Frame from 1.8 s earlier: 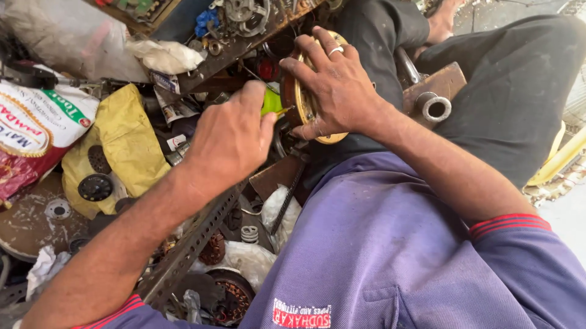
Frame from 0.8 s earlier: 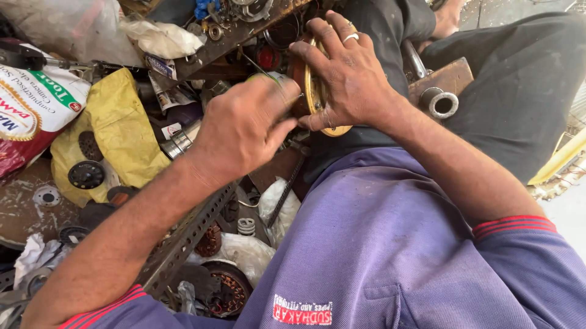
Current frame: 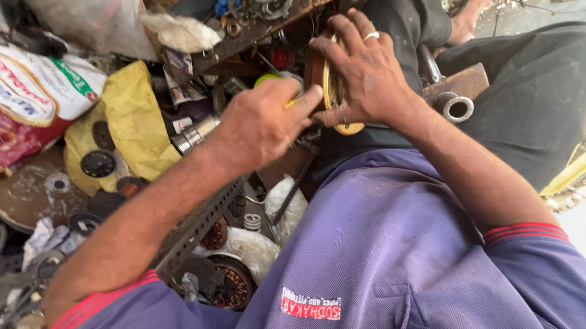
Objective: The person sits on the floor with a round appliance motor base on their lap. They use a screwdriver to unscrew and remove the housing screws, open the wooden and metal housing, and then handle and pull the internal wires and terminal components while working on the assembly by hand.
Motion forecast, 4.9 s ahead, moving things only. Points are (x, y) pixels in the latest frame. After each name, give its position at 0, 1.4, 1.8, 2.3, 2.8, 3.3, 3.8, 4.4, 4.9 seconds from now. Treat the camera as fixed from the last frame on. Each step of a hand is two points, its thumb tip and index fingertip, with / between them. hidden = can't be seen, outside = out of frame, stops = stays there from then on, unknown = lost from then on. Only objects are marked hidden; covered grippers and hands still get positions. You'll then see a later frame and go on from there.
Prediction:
round gold and brown fan motor: (337, 80) (338, 76) (342, 73) (349, 74) (351, 76) (357, 87) (352, 82) (357, 86) (349, 88)
yellow screwdriver: (291, 103) (290, 98) (300, 60) (314, 15) (329, 32) (340, 23) (331, 26) (337, 30) (324, 43)
left hand: (300, 119)/(309, 99) (300, 104)/(296, 88) (289, 106)/(287, 100) (337, 20)/(323, 21) (355, 55)/(334, 27) (366, 63)/(335, 30) (355, 59)/(329, 33) (361, 64)/(334, 33) (349, 73)/(325, 45)
right hand: (319, 118)/(315, 40) (317, 118)/(313, 36) (319, 117)/(311, 36) (321, 115)/(335, 17) (418, 98)/(411, 75) (409, 89)/(420, 93) (422, 89)/(425, 72) (411, 85)/(419, 97) (437, 65)/(434, 81)

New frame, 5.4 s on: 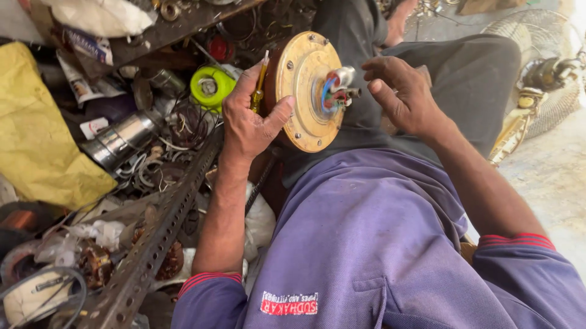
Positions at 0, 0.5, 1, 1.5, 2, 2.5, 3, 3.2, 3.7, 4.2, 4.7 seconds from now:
round gold and brown fan motor: (309, 91) (294, 103) (294, 101) (290, 101) (308, 101) (430, 121) (433, 123) (438, 119) (432, 109) (427, 123) (429, 113)
yellow screwdriver: (260, 84) (240, 110) (244, 111) (241, 108) (316, 93) (384, 79) (377, 60) (366, 75) (374, 122) outside (384, 102)
left hand: (290, 99)/(271, 60) (266, 120)/(250, 86) (267, 117)/(252, 82) (266, 118)/(251, 84) (264, 115)/(260, 76) (392, 99)/(407, 77) (381, 70)/(391, 67) (373, 86)/(380, 72) (377, 128)/(381, 105) (291, 31)/outside (389, 107)/(394, 93)
right hand: (369, 84)/(368, 66) (320, 145)/(322, 72) (306, 123)/(314, 78) (308, 119)/(322, 81) (318, 129)/(330, 81) (425, 141)/(454, 99) (428, 145)/(455, 108) (428, 139)/(461, 101) (422, 128)/(462, 95) (418, 129)/(458, 94) (420, 128)/(477, 85)

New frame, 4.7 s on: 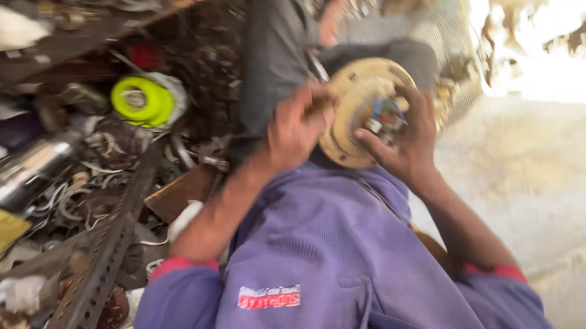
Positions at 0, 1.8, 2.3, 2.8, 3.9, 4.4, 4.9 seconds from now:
round gold and brown fan motor: (368, 112) (359, 126) stops
yellow screwdriver: (325, 107) (397, 119) (396, 120) (412, 112) hidden hidden hidden
black power wire: hidden hidden outside outside (369, 94) (198, 47) (282, 68)
right hand: (362, 127)/(405, 83) (389, 125)/(382, 104) (391, 125)/(387, 103) (402, 119)/(398, 100) unknown

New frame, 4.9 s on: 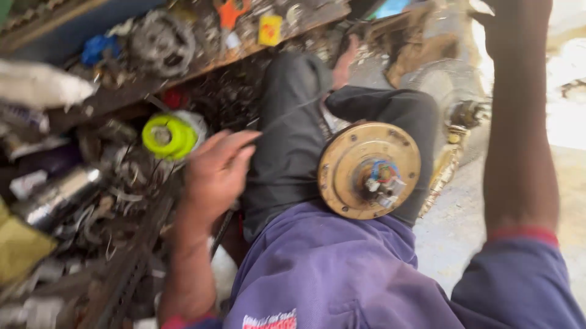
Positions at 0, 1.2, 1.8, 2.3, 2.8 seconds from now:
yellow screwdriver: hidden (366, 92) (549, 19) (422, 72) (422, 73)
black power wire: (293, 111) (334, 111) (333, 78) (364, 100) (360, 99)
left hand: (251, 147)/(255, 132) (336, 115)/(343, 93) (326, 103)/(337, 93) (348, 112)/(355, 103) (358, 107)/(360, 96)
right hand: outside (337, 114)/(345, 88) (479, 47)/(469, 60) (385, 97)/(384, 87) (383, 94)/(381, 89)

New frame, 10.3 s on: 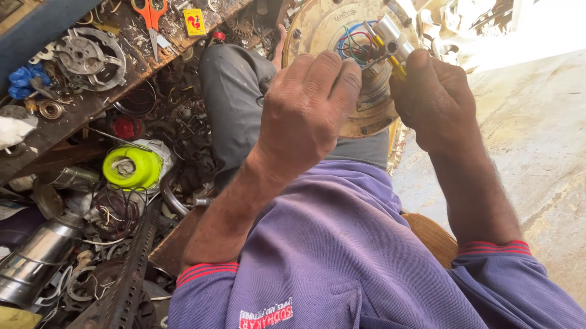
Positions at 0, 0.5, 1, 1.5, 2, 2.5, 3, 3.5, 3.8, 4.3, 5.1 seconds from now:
round gold and brown fan motor: (353, 59) (353, 47) (348, 59) (356, 68) (357, 68) (356, 63) (351, 60) stops
yellow screwdriver: (390, 55) (397, 34) (395, 43) (390, 50) (388, 49) (392, 48) (389, 49) (396, 47) (397, 45) (395, 40) (395, 38)
black power wire: (368, 64) (354, 72) (355, 66) (356, 64) (355, 61) (355, 57) (358, 55) (359, 58) (360, 62) stops
left hand: (347, 93)/(352, 61) (333, 97)/(339, 69) (332, 85)/(335, 63) (328, 82)/(338, 64) (327, 82)/(337, 62) (343, 69)/(342, 55) (347, 69)/(344, 56) (350, 73)/(348, 57) (352, 74)/(348, 58) (354, 76)/(350, 63) (350, 79)/(349, 64)
right hand: (426, 53)/(399, 92) (432, 31)/(415, 88) (433, 32)/(400, 80) (417, 29)/(394, 85) (417, 34)/(392, 86) (414, 27)/(397, 76) (410, 29)/(395, 76) (413, 30)/(399, 81) (417, 36)/(396, 74) stops

